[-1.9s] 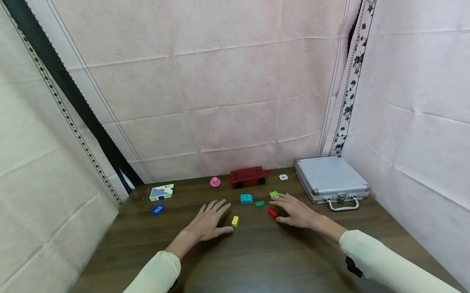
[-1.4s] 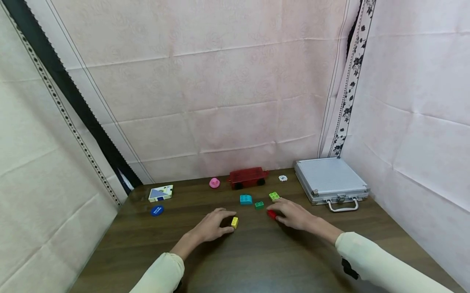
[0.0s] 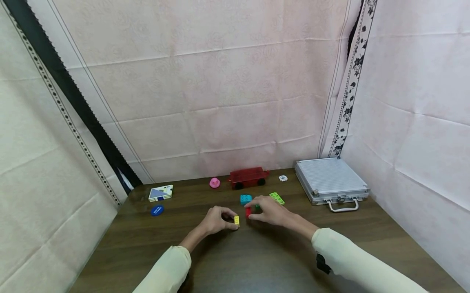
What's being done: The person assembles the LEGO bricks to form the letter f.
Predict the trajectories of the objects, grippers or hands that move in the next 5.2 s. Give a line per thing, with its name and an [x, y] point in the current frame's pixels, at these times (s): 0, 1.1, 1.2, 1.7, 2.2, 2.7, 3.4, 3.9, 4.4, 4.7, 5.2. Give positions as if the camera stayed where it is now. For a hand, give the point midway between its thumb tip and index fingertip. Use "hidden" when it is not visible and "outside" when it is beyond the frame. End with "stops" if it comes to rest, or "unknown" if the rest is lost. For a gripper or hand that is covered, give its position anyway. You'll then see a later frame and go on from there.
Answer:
small red LEGO brick: [248, 212] [236, 216] stops
right hand: [245, 212] [233, 217] [233, 217] [233, 217] [234, 217] [252, 201] [260, 201] [269, 198] [275, 197] [275, 198] [268, 194]

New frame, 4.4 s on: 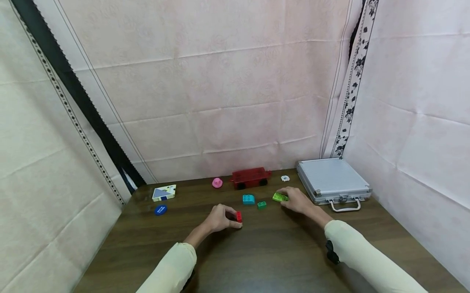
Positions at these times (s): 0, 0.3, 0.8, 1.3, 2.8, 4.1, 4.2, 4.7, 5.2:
long lime green LEGO brick: [280, 198] [280, 197] [274, 194] [257, 198] [240, 213] stops
right hand: [278, 197] [278, 197] [270, 194] [254, 199] [236, 215] [235, 215] [234, 216] [236, 215] [242, 206]

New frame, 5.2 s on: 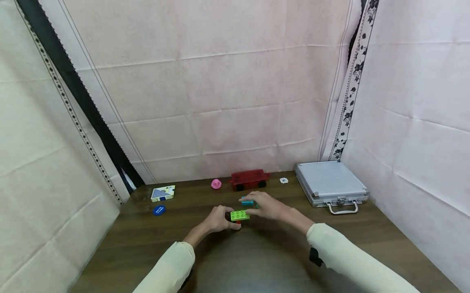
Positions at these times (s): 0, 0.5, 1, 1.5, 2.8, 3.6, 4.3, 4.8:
small dark green LEGO brick: [260, 207] [260, 207] [261, 207] [260, 208] [239, 209] stops
right hand: [241, 207] [259, 202] [261, 207] [257, 209] [235, 211] [233, 213] stops

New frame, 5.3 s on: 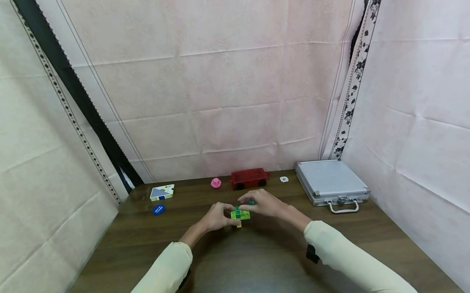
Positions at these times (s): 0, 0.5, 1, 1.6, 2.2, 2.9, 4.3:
turquoise square LEGO brick: [250, 203] [250, 203] [247, 199] [251, 201] [261, 209] [257, 200] [242, 207]
right hand: [237, 206] [248, 195] [245, 198] [247, 201] [257, 208] [254, 200] [238, 207]

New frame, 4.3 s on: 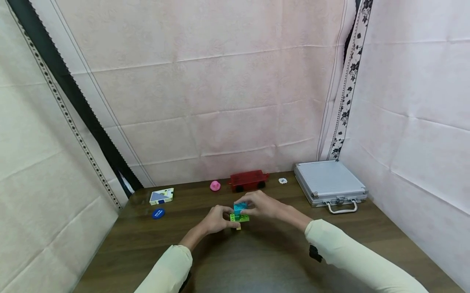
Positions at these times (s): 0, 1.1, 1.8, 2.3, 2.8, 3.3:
left hand: [237, 219] [237, 219] [237, 219] [243, 216] [243, 210] [240, 210]
right hand: [236, 209] [236, 212] [237, 211] [243, 207] [247, 206] [247, 208]

